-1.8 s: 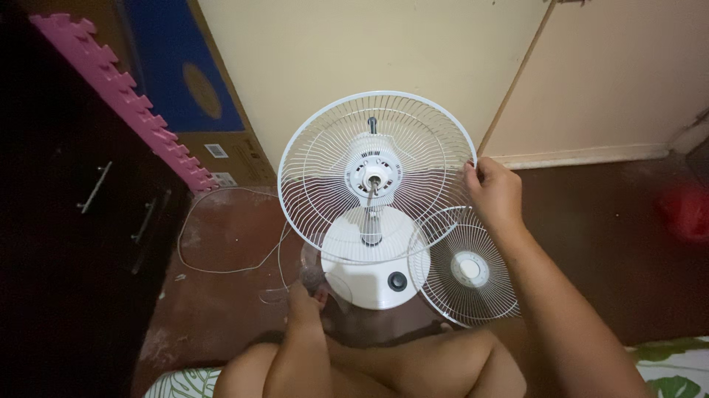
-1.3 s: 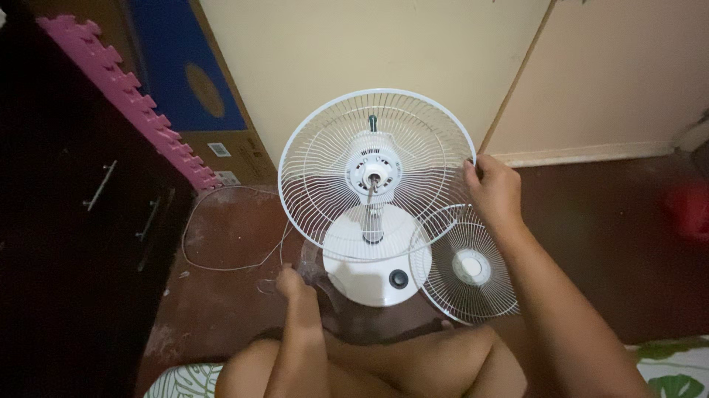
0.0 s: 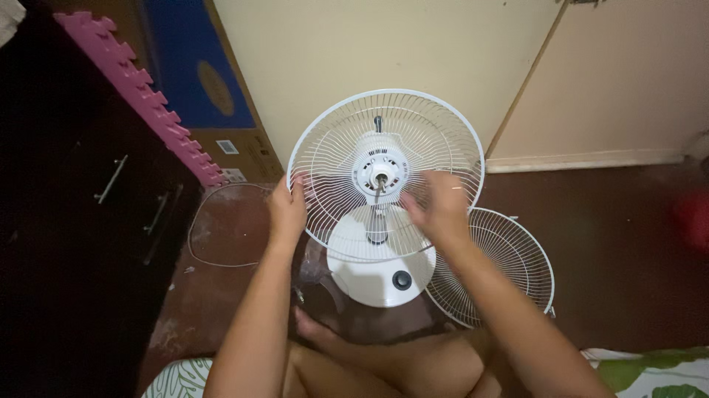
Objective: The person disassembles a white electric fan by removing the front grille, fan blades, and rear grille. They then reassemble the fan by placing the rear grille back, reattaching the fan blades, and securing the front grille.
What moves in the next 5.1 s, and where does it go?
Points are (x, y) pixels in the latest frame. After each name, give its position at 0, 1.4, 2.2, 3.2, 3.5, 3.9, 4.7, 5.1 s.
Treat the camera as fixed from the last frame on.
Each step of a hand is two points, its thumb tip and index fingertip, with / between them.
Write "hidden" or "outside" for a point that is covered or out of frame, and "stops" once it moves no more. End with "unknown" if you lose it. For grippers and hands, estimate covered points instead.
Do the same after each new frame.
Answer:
right hand: (404, 198)/(425, 174) (374, 194)/(387, 170) (380, 194)/(390, 168) (380, 194)/(389, 168) (380, 196)/(370, 179) (376, 196)/(391, 168) (374, 197)/(378, 169) (374, 195)/(389, 171)

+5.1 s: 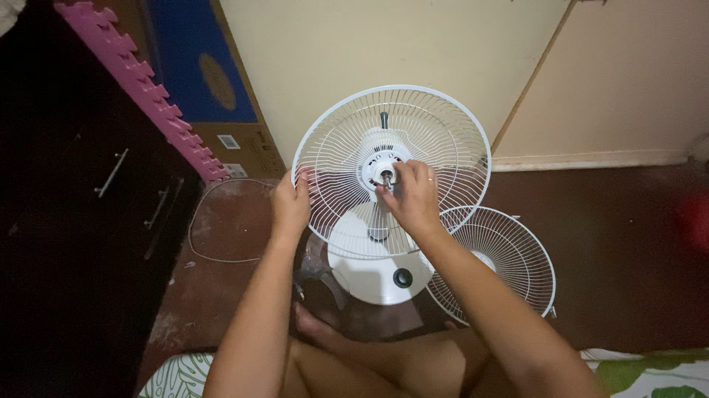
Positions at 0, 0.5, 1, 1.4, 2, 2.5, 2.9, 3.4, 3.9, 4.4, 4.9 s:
right hand: (380, 190)/(396, 165) (378, 191)/(386, 160) (378, 190)/(387, 165) (381, 188)/(395, 159) (375, 189)/(376, 169) (385, 194)/(399, 171) (372, 190)/(375, 166) (383, 196)/(399, 175) (374, 190)/(376, 167) (383, 198)/(398, 181) (376, 187)/(388, 162)

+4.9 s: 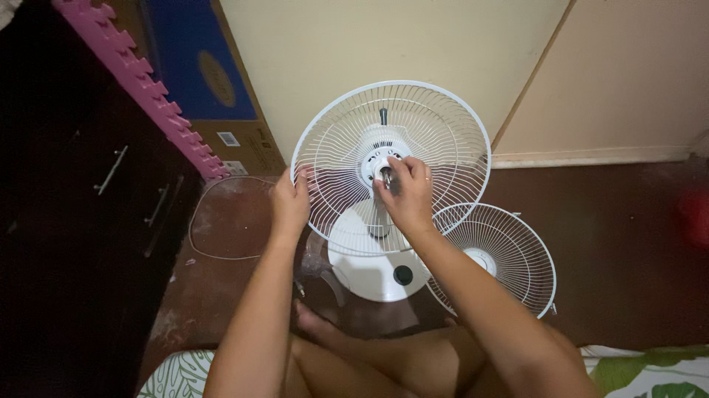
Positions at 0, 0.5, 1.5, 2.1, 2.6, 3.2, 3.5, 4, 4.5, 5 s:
right hand: (378, 185)/(390, 160) (382, 184)/(407, 161) (379, 191)/(402, 170) (373, 186)/(385, 157) (376, 186)/(396, 161) (379, 189)/(407, 166) (380, 192)/(402, 174) (376, 182)/(383, 157) (375, 194)/(402, 170) (378, 183)/(384, 158)

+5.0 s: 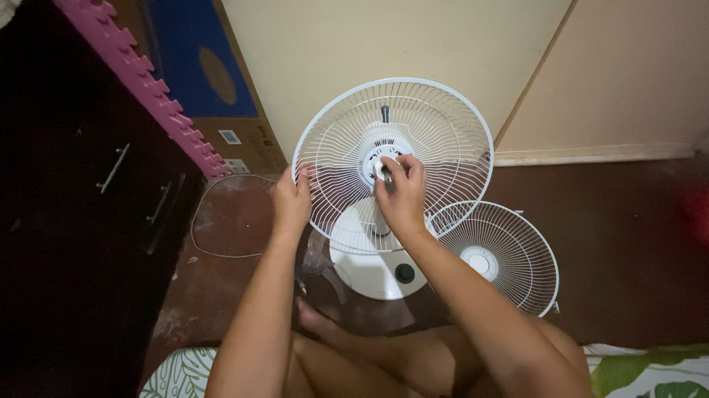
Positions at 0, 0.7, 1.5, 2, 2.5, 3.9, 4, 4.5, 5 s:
white plastic grille lock nut: (384, 169) (386, 169) (386, 169) (384, 168) (385, 169) (385, 171) (386, 174) (388, 194) (353, 290)
right hand: (378, 182)/(384, 158) (373, 183)/(395, 161) (373, 186)/(398, 163) (376, 182)/(393, 154) (371, 182)/(394, 159) (376, 183)/(386, 161) (376, 183)/(387, 162) (377, 206)/(393, 182) (363, 307)/(346, 282)

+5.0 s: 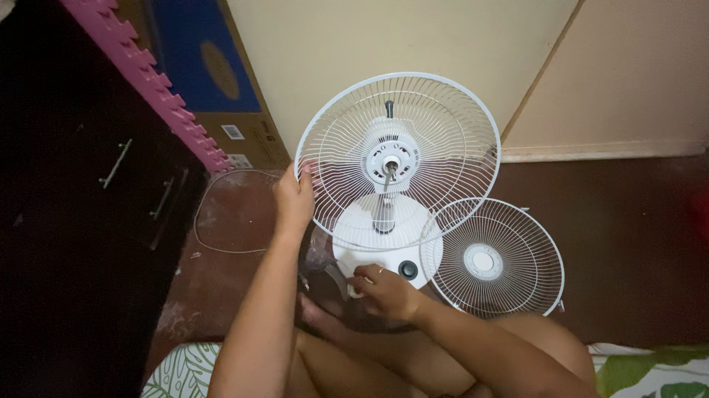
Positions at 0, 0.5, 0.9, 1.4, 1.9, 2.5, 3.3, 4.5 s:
white rear fan grille with open hub: (394, 163) (395, 165) (395, 162) (395, 163) (393, 163) (395, 163) (397, 181) (249, 234)
white plastic grille lock nut: (357, 287) (363, 281) (367, 276) (372, 271) stops
left hand: (308, 166)/(308, 159) (309, 167)/(309, 163) (307, 167)/(311, 162) (309, 167)/(309, 162) (308, 166)/(309, 161) (310, 174)/(317, 168) (296, 188)/(308, 181) (177, 296)/(190, 283)
right hand: (367, 305)/(350, 279) (376, 270)/(370, 261) (378, 272)/(374, 268) (367, 286)/(369, 267) (501, 161)/(514, 150) (484, 159)/(475, 152) (504, 184)/(493, 175) (332, 242)/(335, 211)

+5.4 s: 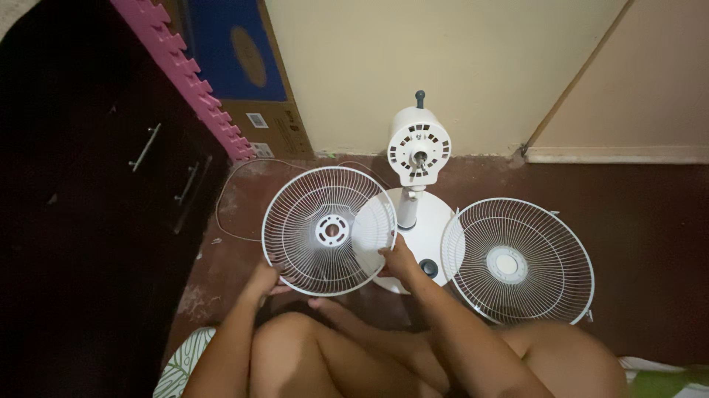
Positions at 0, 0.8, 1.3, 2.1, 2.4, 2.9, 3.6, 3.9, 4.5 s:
left hand: (284, 264)/(284, 255) (286, 265)/(284, 260) (286, 265)/(281, 260) (293, 255)/(280, 243) (319, 244)/(315, 229) (313, 247)/(318, 228) (284, 228)/(273, 219) (277, 240)/(264, 238) (283, 249)/(275, 257)
right hand: (382, 251)/(391, 230) (383, 255)/(392, 246) (377, 253)/(392, 241) (404, 244)/(414, 232) (452, 230)/(454, 217) (500, 236)/(486, 229) (484, 234)/(469, 231) (420, 234)/(421, 235) (376, 244)/(380, 255)

